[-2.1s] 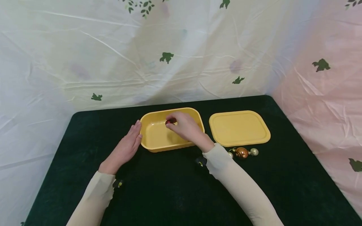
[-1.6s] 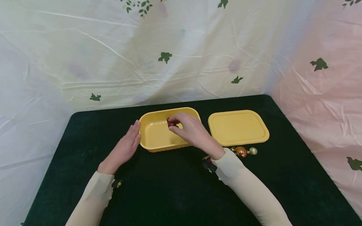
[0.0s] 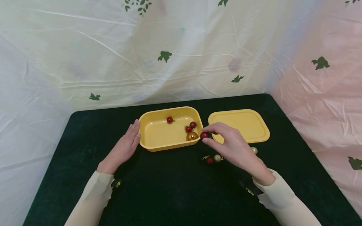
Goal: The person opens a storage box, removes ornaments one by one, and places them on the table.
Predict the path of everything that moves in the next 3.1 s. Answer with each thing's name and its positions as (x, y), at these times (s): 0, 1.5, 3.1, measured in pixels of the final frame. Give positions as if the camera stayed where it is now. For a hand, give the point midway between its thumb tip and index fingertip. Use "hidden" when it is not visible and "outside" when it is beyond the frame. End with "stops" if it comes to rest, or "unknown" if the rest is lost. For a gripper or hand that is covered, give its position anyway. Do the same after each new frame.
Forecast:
small matte red ball ornament: (204, 136) (212, 164) (213, 171)
right hand: (203, 136) (211, 165) (211, 173)

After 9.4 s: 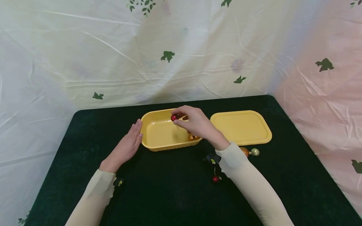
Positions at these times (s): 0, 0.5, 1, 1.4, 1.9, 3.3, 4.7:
small shiny red ball ornament: (174, 117) (179, 118) (191, 119) (203, 123) (215, 131) (230, 160) (225, 172)
right hand: (173, 118) (179, 119) (190, 120) (202, 124) (215, 131) (228, 160) (225, 170)

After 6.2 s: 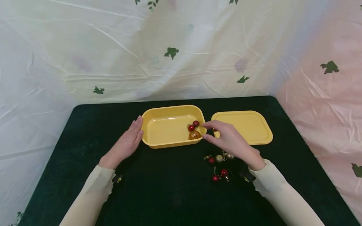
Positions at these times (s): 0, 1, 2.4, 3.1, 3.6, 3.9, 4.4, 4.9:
small red ball ornament: (191, 128) hidden (183, 128) (185, 124) (189, 125) (193, 127) (206, 133) (224, 140)
right hand: (203, 131) (183, 124) (181, 130) (183, 125) (186, 125) (191, 128) (204, 134) (221, 141)

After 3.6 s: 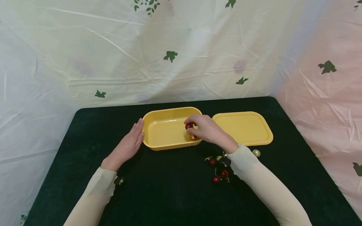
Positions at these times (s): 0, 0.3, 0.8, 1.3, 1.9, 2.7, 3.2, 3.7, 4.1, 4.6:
small red ball ornament: (188, 126) (192, 128) (205, 134) (223, 141) (232, 151) (240, 166) (238, 168) stops
right hand: (186, 127) (190, 129) (203, 135) (220, 142) (229, 152) (237, 166) (235, 168) stops

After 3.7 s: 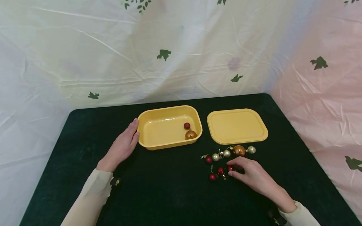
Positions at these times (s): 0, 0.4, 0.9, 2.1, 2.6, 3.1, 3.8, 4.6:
right hand: (229, 168) (228, 169) (229, 167) (206, 131) (190, 123) (184, 120) (179, 121) (178, 128)

